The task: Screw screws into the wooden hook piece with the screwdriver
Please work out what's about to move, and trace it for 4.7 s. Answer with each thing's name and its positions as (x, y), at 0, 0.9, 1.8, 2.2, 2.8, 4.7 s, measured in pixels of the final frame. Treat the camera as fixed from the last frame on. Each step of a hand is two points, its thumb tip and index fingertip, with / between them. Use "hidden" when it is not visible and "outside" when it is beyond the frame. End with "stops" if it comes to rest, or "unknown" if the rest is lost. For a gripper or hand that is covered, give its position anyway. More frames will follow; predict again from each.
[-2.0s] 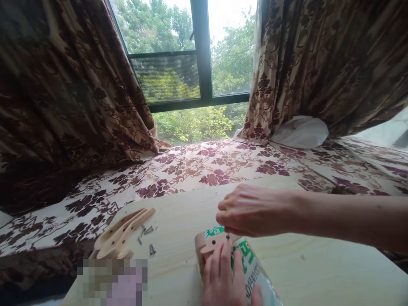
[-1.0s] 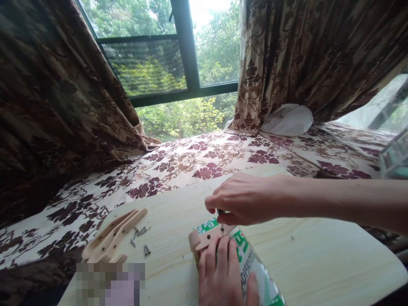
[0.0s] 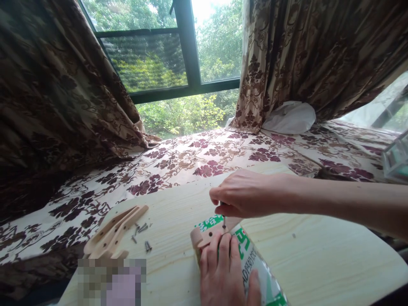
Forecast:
black-handled screwdriver: (223, 210) (224, 212) (229, 215) (233, 212) (236, 224) (230, 209)
right hand: (219, 210)/(221, 205) (220, 205)/(227, 207) (234, 215)/(239, 218) (240, 212)/(238, 219) (250, 230)/(231, 223) (233, 214)/(225, 217)

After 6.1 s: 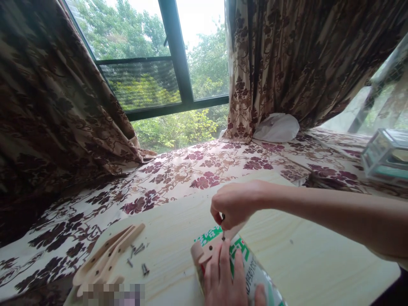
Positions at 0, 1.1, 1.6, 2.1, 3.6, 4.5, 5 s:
black-handled screwdriver: (223, 218) (222, 220) (222, 231) hidden (222, 218) (223, 219) (220, 224)
left hand: (244, 279)/(239, 252) (245, 277)/(239, 252) (244, 281)/(239, 252) (247, 281)/(241, 250) (256, 281)/(242, 252) (246, 279)/(239, 253) (245, 280)/(240, 253)

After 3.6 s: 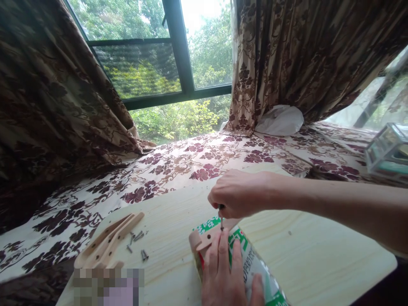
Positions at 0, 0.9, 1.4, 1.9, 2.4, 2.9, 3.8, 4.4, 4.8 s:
black-handled screwdriver: (221, 208) (222, 209) (219, 214) (220, 215) (220, 215) (219, 211) (220, 219) (221, 208) (222, 221)
left hand: (253, 269)/(239, 241) (242, 266)/(237, 242) (242, 267)/(237, 242) (242, 267)/(237, 242) (242, 266)/(237, 242) (242, 268)/(238, 241) (243, 269)/(238, 242) (249, 268)/(240, 241) (249, 268)/(240, 242)
right hand: (226, 209)/(223, 209) (223, 210)/(223, 215) (222, 209)/(221, 215) (226, 213)/(228, 218) (229, 210)/(228, 216) (226, 210)/(220, 212) (213, 211)/(220, 209) (225, 212)/(221, 215) (224, 210)/(231, 219)

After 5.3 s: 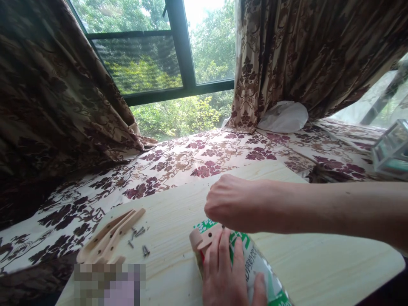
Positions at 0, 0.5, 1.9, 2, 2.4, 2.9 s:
left hand: (246, 269)/(240, 240) (252, 268)/(241, 242) (254, 268)/(241, 240) (255, 268)/(242, 240) (259, 271)/(240, 239) (260, 272)/(241, 240)
right hand: (220, 213)/(228, 221) (230, 206)/(229, 213) (226, 209)/(231, 218) (226, 210)/(230, 218) (230, 207)/(233, 215) (228, 209)/(232, 212)

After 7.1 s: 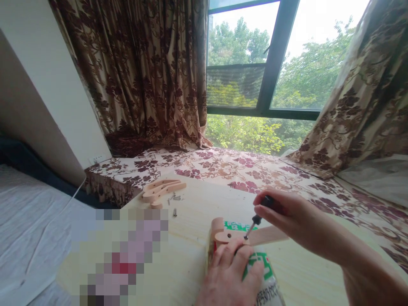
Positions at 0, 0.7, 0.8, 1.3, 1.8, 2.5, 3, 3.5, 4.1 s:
left hand: (260, 274)/(260, 263) (259, 270)/(260, 262) (259, 269)/(259, 261) (257, 264)/(258, 262) (247, 269)/(258, 264) outside/(263, 264) outside/(265, 262) (256, 266)/(260, 263) (254, 266)/(259, 261)
right hand: (255, 208)/(256, 215) (257, 213)/(256, 217) (254, 206)/(257, 215) (253, 204)/(255, 215) (250, 208)/(254, 216) (255, 198)/(263, 210) (254, 197)/(262, 207) (248, 199)/(258, 212) (252, 197)/(260, 206)

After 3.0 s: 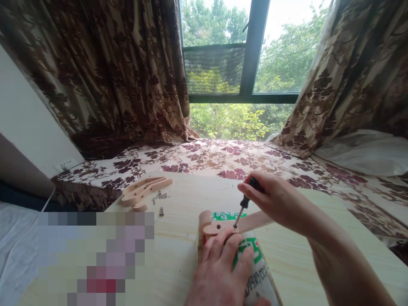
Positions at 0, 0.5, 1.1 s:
left hand: (266, 293)/(254, 249) (245, 256)/(250, 251) (244, 256)/(249, 250)

